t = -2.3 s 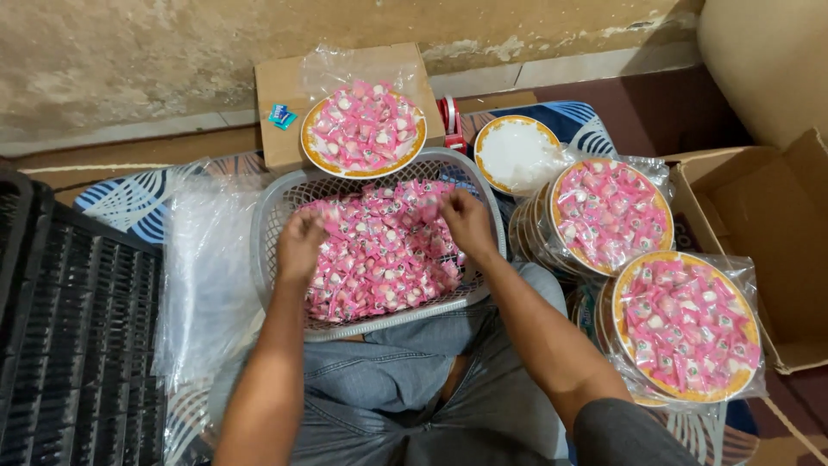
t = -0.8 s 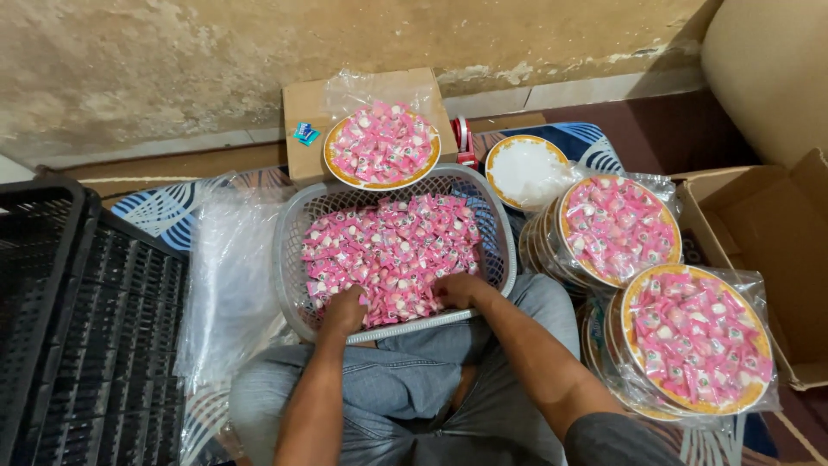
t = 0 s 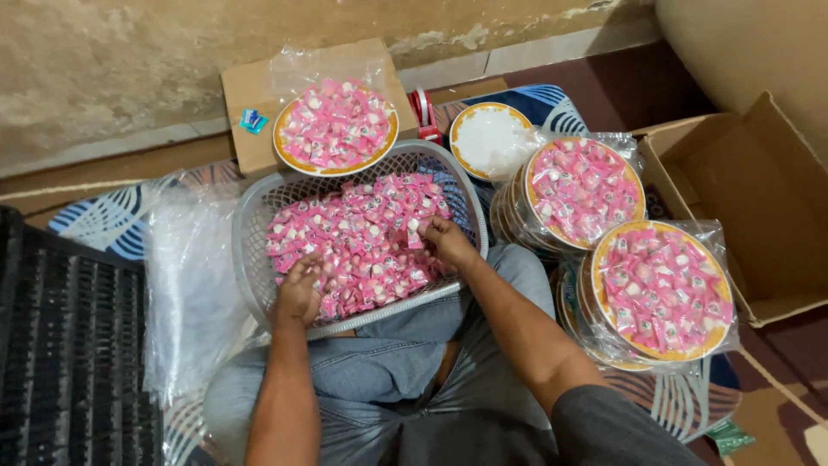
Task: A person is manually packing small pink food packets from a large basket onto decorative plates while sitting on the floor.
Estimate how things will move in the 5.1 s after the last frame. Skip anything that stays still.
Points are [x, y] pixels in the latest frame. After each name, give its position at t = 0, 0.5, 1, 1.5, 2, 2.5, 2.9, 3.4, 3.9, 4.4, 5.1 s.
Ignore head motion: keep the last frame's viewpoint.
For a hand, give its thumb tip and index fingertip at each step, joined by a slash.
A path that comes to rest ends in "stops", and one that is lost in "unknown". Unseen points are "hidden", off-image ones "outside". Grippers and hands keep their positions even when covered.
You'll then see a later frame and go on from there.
small bunch of pink packets: [417, 233] [419, 231] [372, 133] hidden hidden hidden hidden hidden hidden hidden hidden
small bunch of pink packets: [320, 271] [312, 261] [298, 161] hidden hidden hidden hidden hidden hidden hidden hidden
small bunch of pink packets: hidden hidden hidden hidden hidden hidden [412, 237] [419, 231] [377, 142] hidden hidden
small bunch of pink packets: hidden hidden hidden hidden hidden hidden [330, 272] [320, 267] [288, 163] hidden hidden
left hand: [318, 271]/[318, 253] [312, 266]/[308, 240] [287, 172]/[298, 155] [314, 168]/[314, 142] [352, 311]/[348, 291] [341, 294]/[340, 288] [332, 280]/[333, 273] [329, 267]/[325, 262] [296, 168]/[291, 157] [308, 154]/[313, 144] [324, 148]/[325, 137]
right hand: [421, 227]/[420, 228] [423, 225]/[421, 225] [375, 141]/[375, 132] [375, 162]/[372, 151] [414, 285]/[409, 270] [413, 269]/[412, 266] [407, 245]/[413, 248] [414, 237]/[417, 233] [375, 144]/[374, 137] [361, 141]/[350, 136] [350, 150]/[341, 137]

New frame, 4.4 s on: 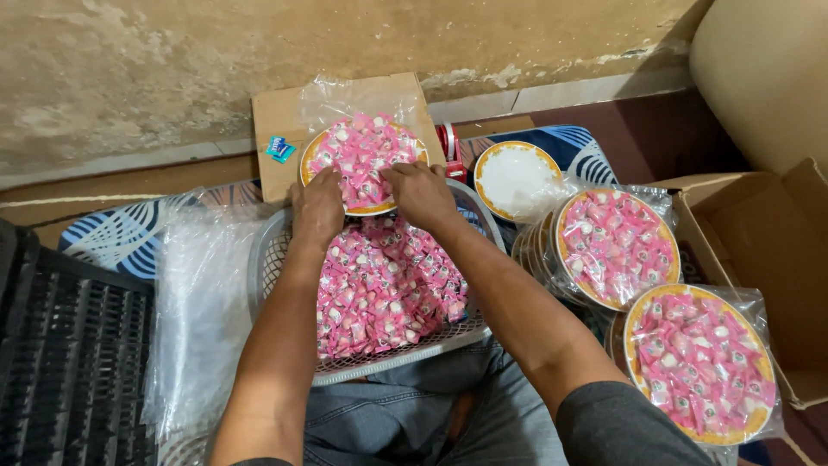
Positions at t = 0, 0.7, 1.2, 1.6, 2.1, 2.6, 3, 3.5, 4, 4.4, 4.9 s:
small bunch of pink packets: hidden hidden hidden hidden hidden hidden hidden hidden hidden [427, 286] [436, 241]
small bunch of pink packets: hidden hidden hidden hidden hidden hidden hidden hidden hidden [351, 300] [318, 256]
left hand: [337, 188]/[342, 176] [354, 183]/[355, 170] [356, 188]/[350, 166] [351, 185]/[344, 167] [350, 183]/[347, 165] [341, 181]/[338, 166] [346, 195]/[343, 185] [329, 252]/[322, 249] [352, 327]/[362, 314] [347, 312]/[350, 302] [317, 251]/[316, 251]
right hand: [395, 182]/[383, 175] [383, 191]/[374, 175] [379, 206]/[384, 191] [387, 189]/[396, 167] [374, 198]/[374, 176] [368, 195]/[365, 175] [368, 203]/[371, 185] [413, 255]/[422, 260] [426, 316]/[419, 309] [430, 298]/[424, 295] [442, 232]/[436, 231]

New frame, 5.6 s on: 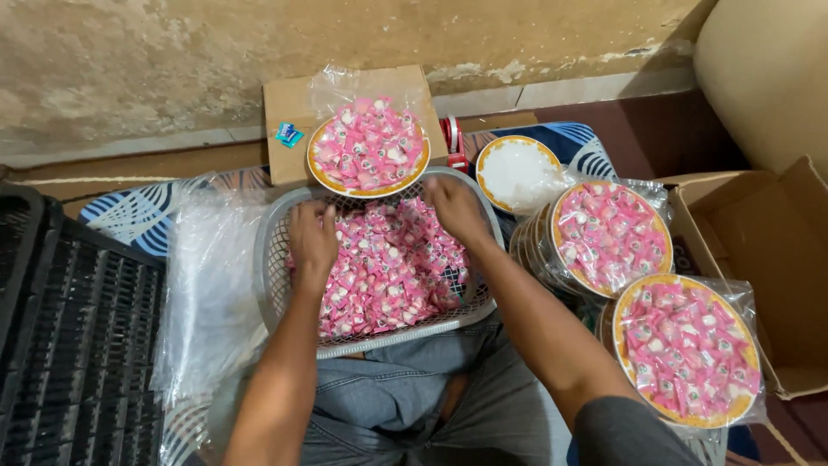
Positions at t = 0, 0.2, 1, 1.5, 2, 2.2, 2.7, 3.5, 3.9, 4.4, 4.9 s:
small bunch of pink packets: hidden hidden hidden [435, 251] [419, 171] [406, 140] hidden hidden hidden hidden hidden
small bunch of pink packets: hidden hidden hidden [335, 292] [329, 187] [337, 154] hidden hidden hidden hidden hidden
small bunch of pink packets: hidden hidden hidden hidden hidden hidden hidden hidden [424, 264] [431, 262] [408, 165]
small bunch of pink packets: hidden hidden hidden hidden hidden hidden hidden hidden hidden [349, 287] [346, 182]
left hand: [331, 210]/[324, 210] [347, 288]/[333, 279] [348, 326]/[351, 325] [329, 281]/[335, 281] [311, 175]/[314, 174] [322, 150]/[325, 148] [357, 292]/[353, 282] [367, 325]/[369, 321] [355, 300]/[358, 294] [350, 286]/[349, 284] [337, 184]/[332, 182]
right hand: [428, 182]/[427, 201] [429, 270]/[430, 269] [429, 293]/[421, 286] [436, 250]/[434, 237] [417, 176]/[423, 157] [402, 147]/[411, 128] [420, 276]/[425, 263] [422, 303]/[419, 282] [433, 266]/[425, 257] [440, 261]/[436, 256] [411, 168]/[415, 165]

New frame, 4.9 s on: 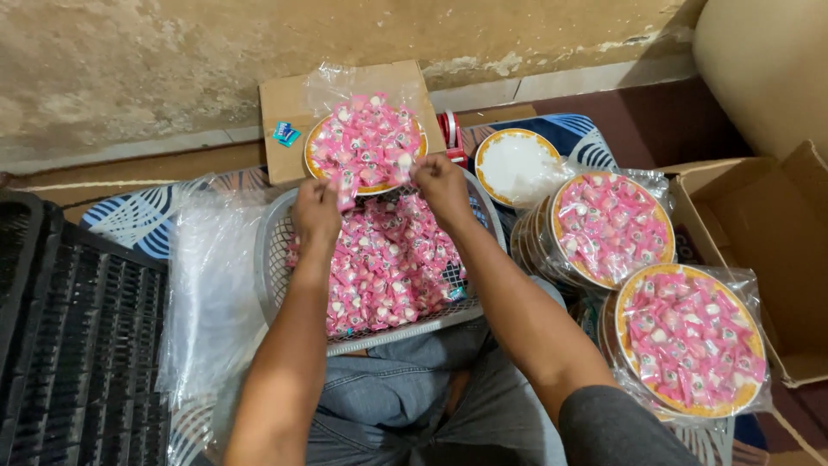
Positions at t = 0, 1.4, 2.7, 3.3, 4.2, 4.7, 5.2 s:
small bunch of pink packets: hidden hidden [411, 157] [396, 150] hidden hidden hidden
small bunch of pink packets: hidden hidden [304, 165] [336, 158] hidden hidden hidden
left hand: [334, 187]/[330, 185] [373, 321]/[372, 314] [300, 163]/[293, 161] [325, 165]/[331, 151] [367, 325]/[372, 319] [362, 322]/[361, 321] [355, 322]/[352, 317]
right hand: [409, 169]/[412, 166] [422, 294]/[420, 292] [406, 163]/[412, 165] [396, 160]/[398, 155] [429, 302]/[425, 297] [425, 274]/[426, 283] [428, 260]/[426, 259]

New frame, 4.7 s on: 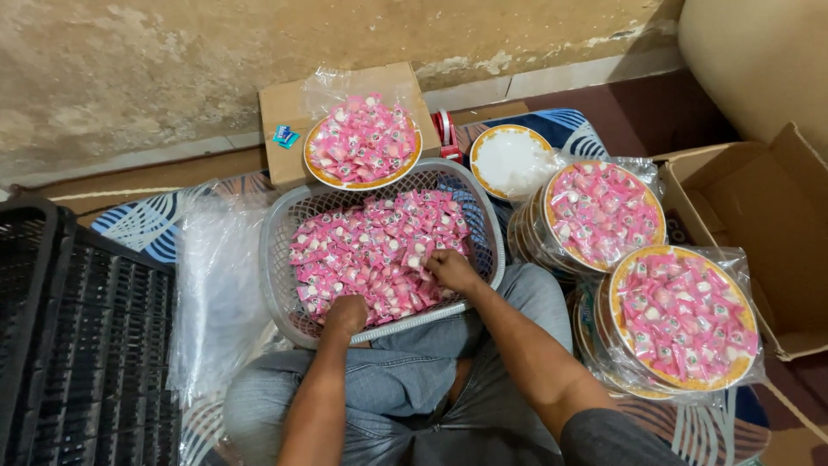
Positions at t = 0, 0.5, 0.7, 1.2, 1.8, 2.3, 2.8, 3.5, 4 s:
small bunch of pink packets: [417, 258] [422, 252] [423, 251] [424, 207] [392, 143] hidden hidden hidden hidden
small bunch of pink packets: hidden hidden hidden [319, 215] [333, 158] hidden hidden hidden hidden
left hand: [363, 318]/[362, 317] [356, 317]/[353, 313] [353, 303]/[356, 298] [321, 223]/[320, 216] [337, 161]/[331, 158] [345, 163]/[334, 151] [347, 160]/[337, 151] [318, 151]/[313, 132] [307, 167]/[300, 154]
right hand: [423, 268]/[424, 276] [425, 253]/[424, 253] [428, 255]/[427, 251] [424, 213]/[422, 213] [395, 146]/[390, 138] [366, 170]/[367, 147] [363, 164]/[366, 143] [396, 133]/[395, 111] [422, 146]/[420, 138]

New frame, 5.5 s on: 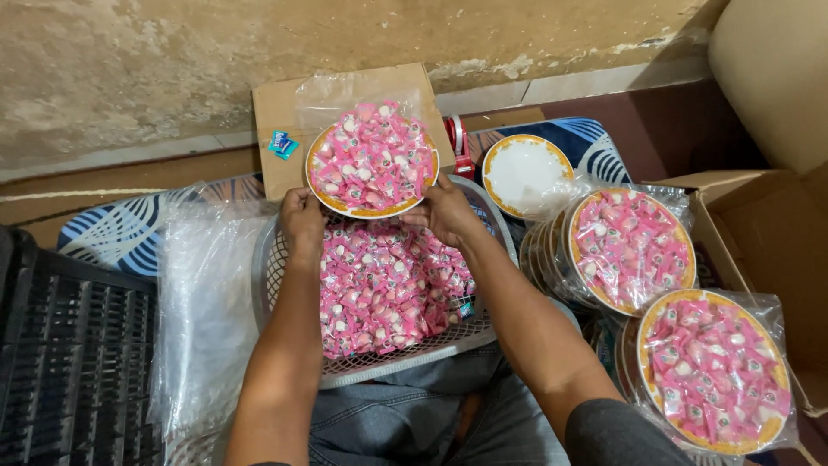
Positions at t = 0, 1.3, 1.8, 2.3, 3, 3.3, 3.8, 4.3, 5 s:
orange-rimmed plate of pink packets: [371, 163] [363, 149] stops
left hand: [311, 192]/[313, 191] [316, 188]/[312, 174] [315, 175]/[314, 171] [316, 169]/[320, 152] [324, 165]/[320, 156] [326, 174]/[318, 158] [321, 162]/[319, 162] stops
right hand: [424, 187]/[424, 170] [345, 181]/[333, 160] [344, 184]/[335, 164] [348, 194]/[340, 168] [341, 188]/[332, 158] [350, 188]/[341, 167] [353, 190]/[342, 168] [351, 179]/[339, 168] [345, 188]/[340, 171]

